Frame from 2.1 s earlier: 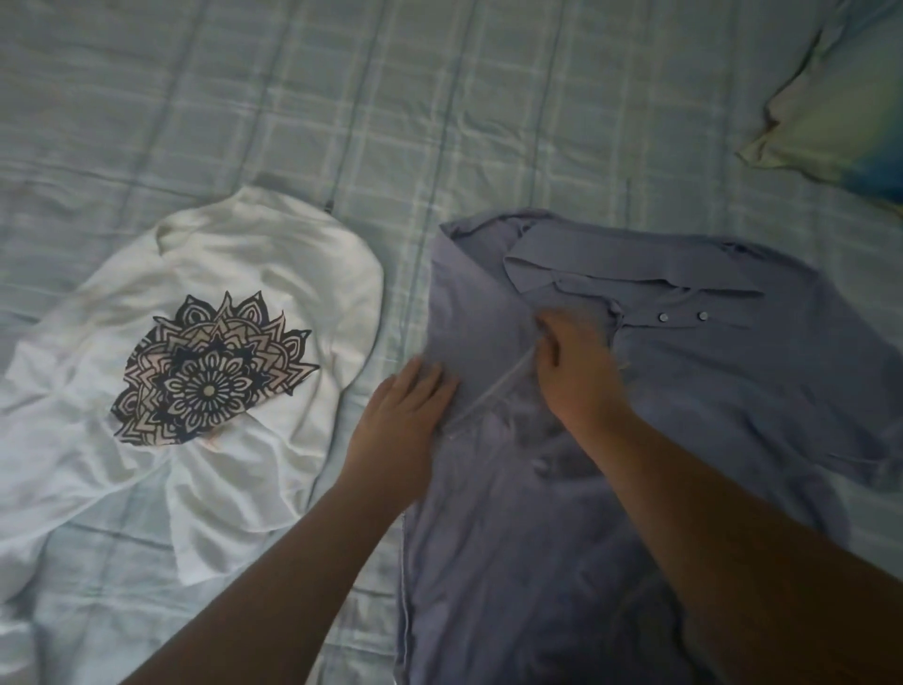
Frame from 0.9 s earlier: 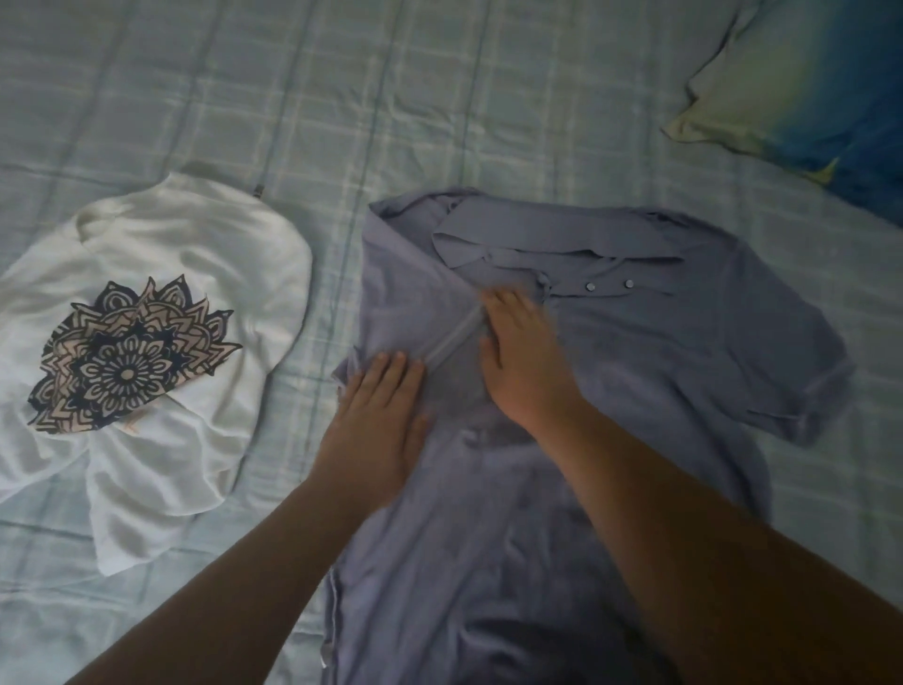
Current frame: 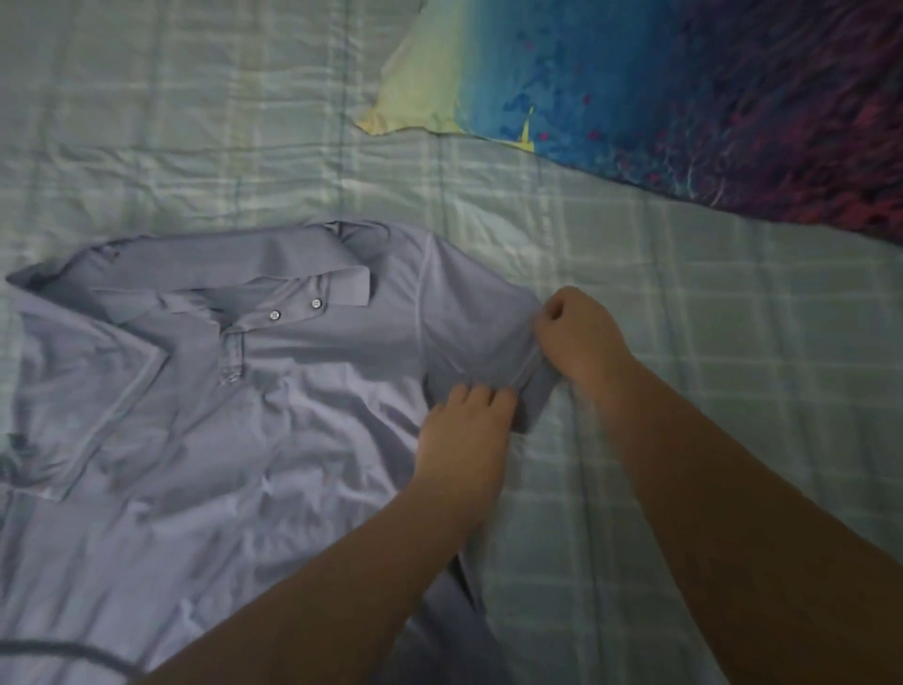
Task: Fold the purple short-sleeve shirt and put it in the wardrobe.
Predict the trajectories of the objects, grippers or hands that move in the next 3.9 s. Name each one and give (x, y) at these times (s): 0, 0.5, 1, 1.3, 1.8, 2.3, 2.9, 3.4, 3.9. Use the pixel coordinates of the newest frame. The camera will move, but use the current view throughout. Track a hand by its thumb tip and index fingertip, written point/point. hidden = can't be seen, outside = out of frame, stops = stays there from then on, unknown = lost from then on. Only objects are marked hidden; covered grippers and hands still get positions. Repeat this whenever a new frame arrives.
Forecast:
purple short-sleeve shirt: (233, 494) (246, 475) (217, 478) (206, 481) (229, 480) (220, 513) (215, 537) (167, 637) (186, 628)
left hand: (496, 424)/(503, 410) (535, 389)/(539, 374) (479, 382)/(480, 355) (353, 403)/(344, 401) (373, 423)/(366, 370) (302, 554)/(305, 493) outside outside outside
right hand: (547, 312)/(545, 317) (581, 290)/(582, 258) (541, 228)/(535, 205) (328, 238)/(313, 224) (374, 324)/(377, 278) (391, 496)/(399, 440) outside outside outside

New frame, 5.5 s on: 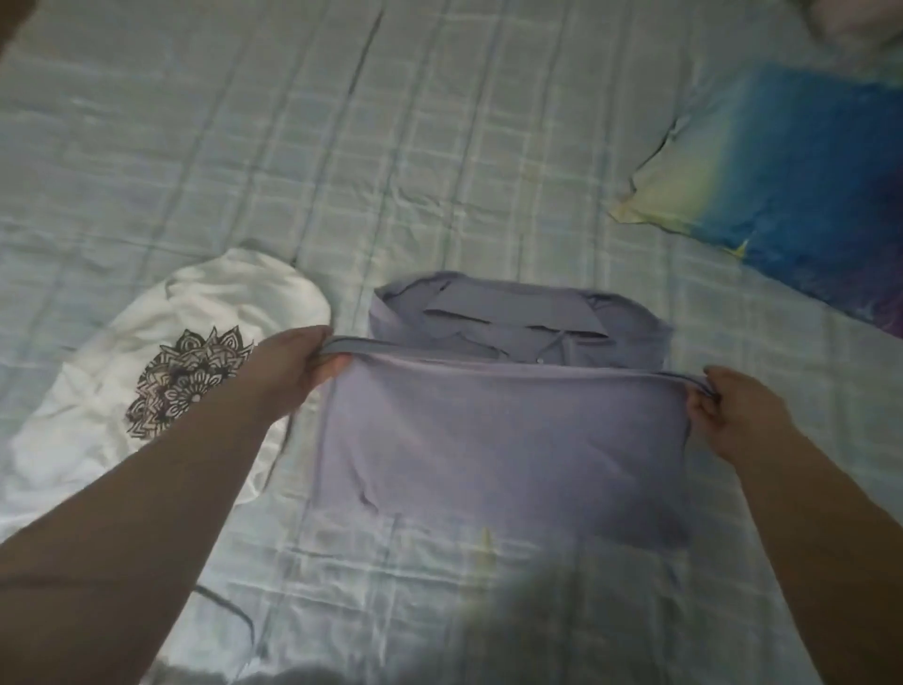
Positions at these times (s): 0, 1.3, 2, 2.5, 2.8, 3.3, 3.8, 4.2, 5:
purple short-sleeve shirt: (508, 417) (510, 379) (511, 376) (511, 368) (512, 369) (509, 363) (530, 334) (525, 336) (428, 344)
left hand: (329, 332)/(335, 325) (435, 305)/(433, 272) (488, 330)/(492, 296) (401, 433)/(402, 394) (401, 435)/(399, 395) (592, 367)/(592, 353) (682, 331)/(636, 304) (643, 325)/(637, 322) (425, 257)/(416, 258)
right hand: (707, 372)/(705, 370) (607, 315)/(619, 291) (549, 328)/(556, 297) (592, 433)/(606, 398) (592, 438)/(605, 401) (652, 457)/(671, 436) (647, 442)/(672, 454) (646, 447)/(667, 461) (392, 427)/(398, 410)

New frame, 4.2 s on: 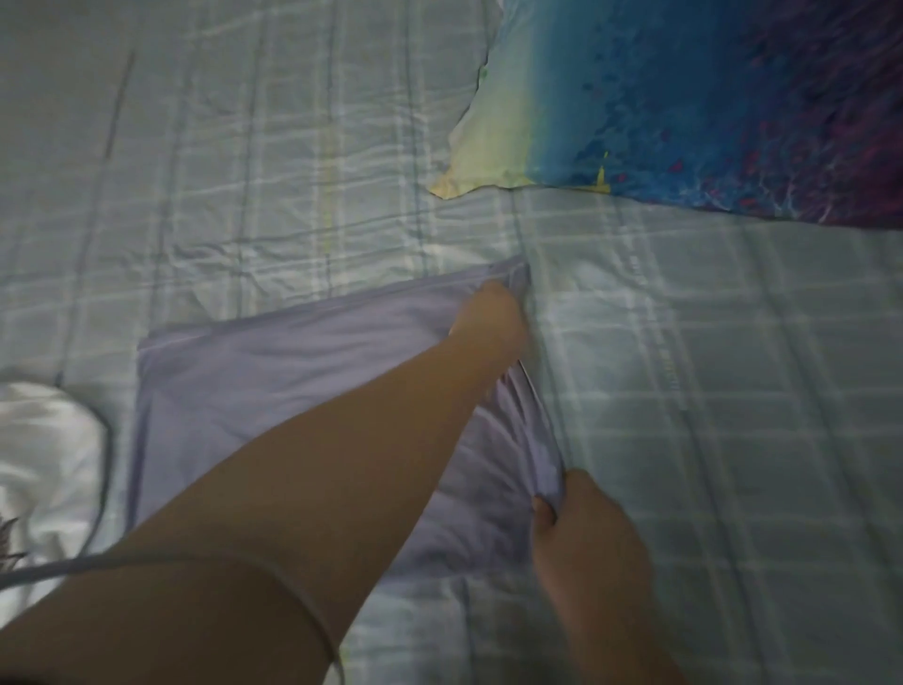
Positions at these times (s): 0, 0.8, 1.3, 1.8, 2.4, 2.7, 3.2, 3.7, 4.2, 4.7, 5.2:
purple short-sleeve shirt: (332, 388) (161, 455) (192, 468) (169, 472) (201, 474) (190, 528) outside outside (178, 666) (185, 646) (217, 634)
left hand: (501, 318)/(498, 314) (143, 333)/(149, 334) (132, 370)/(136, 385) (77, 451)/(85, 418) (143, 602)/(128, 619) (103, 649)/(103, 649) outside outside (29, 628)/(50, 629) (146, 673)/(145, 604) (125, 665)/(115, 604)
right hand: (534, 491)/(566, 504) (120, 601)/(118, 576) (98, 641)/(123, 579) (217, 589)/(211, 570) (319, 557)/(317, 579) (317, 601)/(324, 595) outside outside (285, 553)/(272, 544) (222, 628)/(219, 562) (284, 632)/(311, 563)

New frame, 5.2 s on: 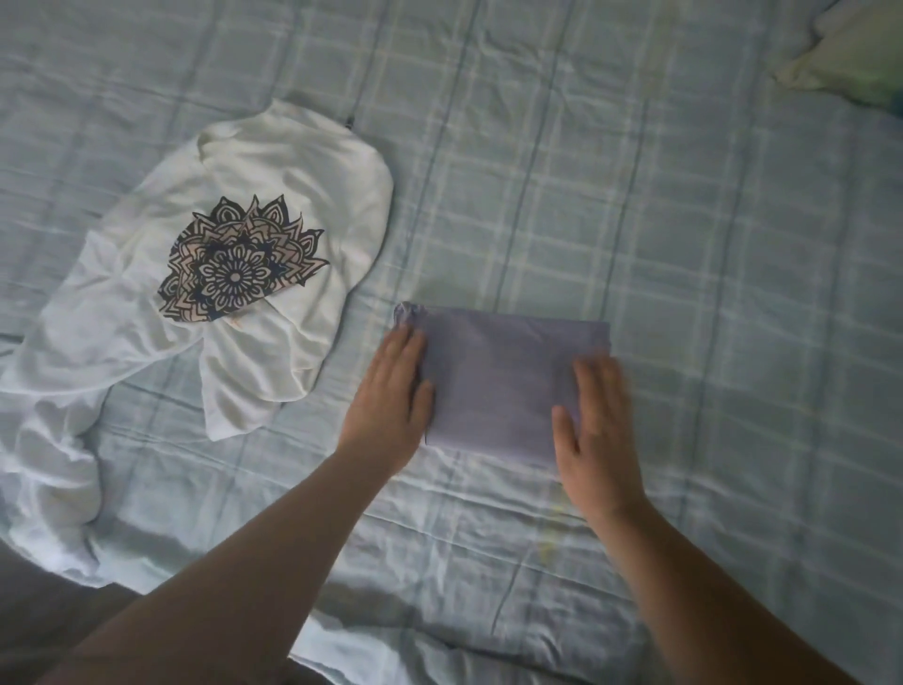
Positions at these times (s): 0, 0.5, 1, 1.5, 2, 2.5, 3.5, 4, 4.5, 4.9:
purple short-sleeve shirt: (501, 384) (502, 386) (324, 427) hidden hidden hidden outside outside outside outside
left hand: (424, 377)/(413, 331) (428, 346)/(414, 374) (76, 392)/(168, 365) unknown
right hand: (563, 403)/(587, 362) (581, 370)/(600, 398) (461, 410)/(446, 443) unknown

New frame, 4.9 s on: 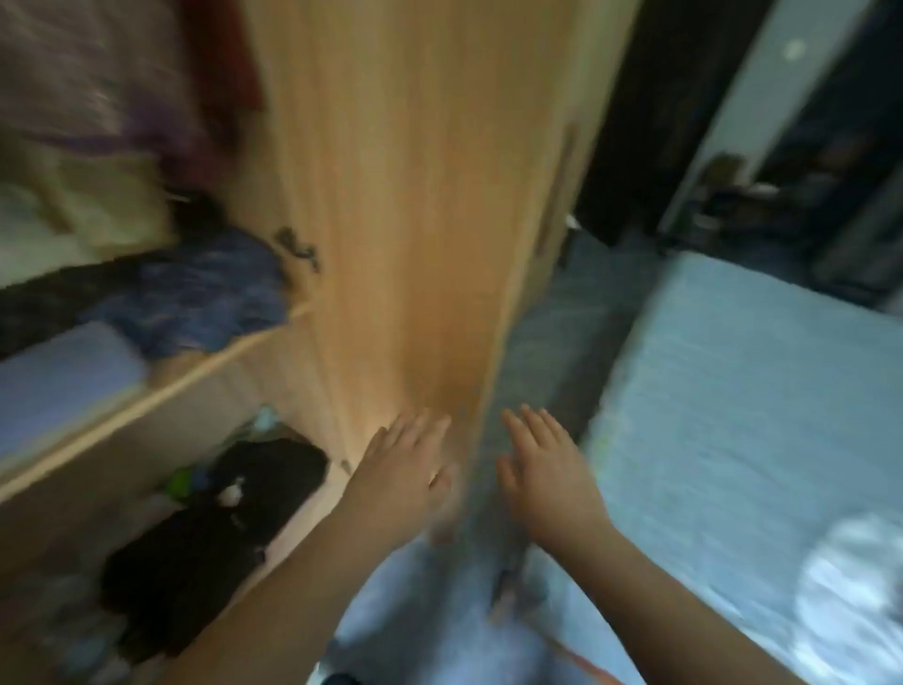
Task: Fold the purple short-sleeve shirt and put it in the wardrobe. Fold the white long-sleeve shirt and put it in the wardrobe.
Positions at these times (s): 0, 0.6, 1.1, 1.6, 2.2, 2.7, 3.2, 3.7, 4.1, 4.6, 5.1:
white long-sleeve shirt with mandala print: (854, 593) (854, 593) (854, 593) (854, 593) (854, 593) (881, 618) outside outside outside outside outside
left hand: (453, 460)/(446, 409) outside outside outside (873, 559)/(857, 525) (871, 527)/(861, 522) outside outside outside outside outside
right hand: (500, 459)/(508, 413) outside outside outside outside outside outside outside outside outside outside

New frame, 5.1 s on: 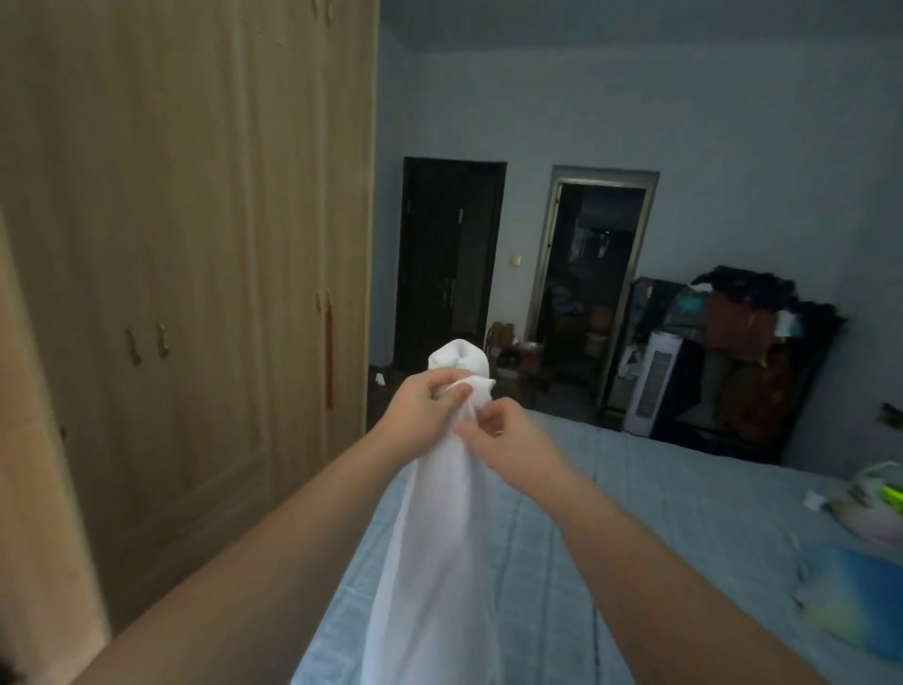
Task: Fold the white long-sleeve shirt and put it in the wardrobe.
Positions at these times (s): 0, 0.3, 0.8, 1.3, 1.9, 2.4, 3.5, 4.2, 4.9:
white long-sleeve shirt with mandala print: (444, 523) (443, 504) (491, 458) (538, 450) (639, 503) (713, 473) (830, 572) (778, 592) (633, 680)
left hand: (469, 383)/(477, 383) (476, 388)/(440, 355) (437, 315)/(425, 316) (468, 295)/(464, 306) (523, 242)/(526, 260) (579, 240)/(560, 262) (604, 312)/(595, 333) (642, 405)/(632, 416) (577, 550)/(569, 553)
right hand: (454, 418)/(473, 421) (487, 405)/(481, 401) (619, 300)/(600, 302) (677, 262)/(689, 282) (765, 384)/(762, 373) (888, 297)/(897, 326) outside outside (688, 583)/(698, 591)

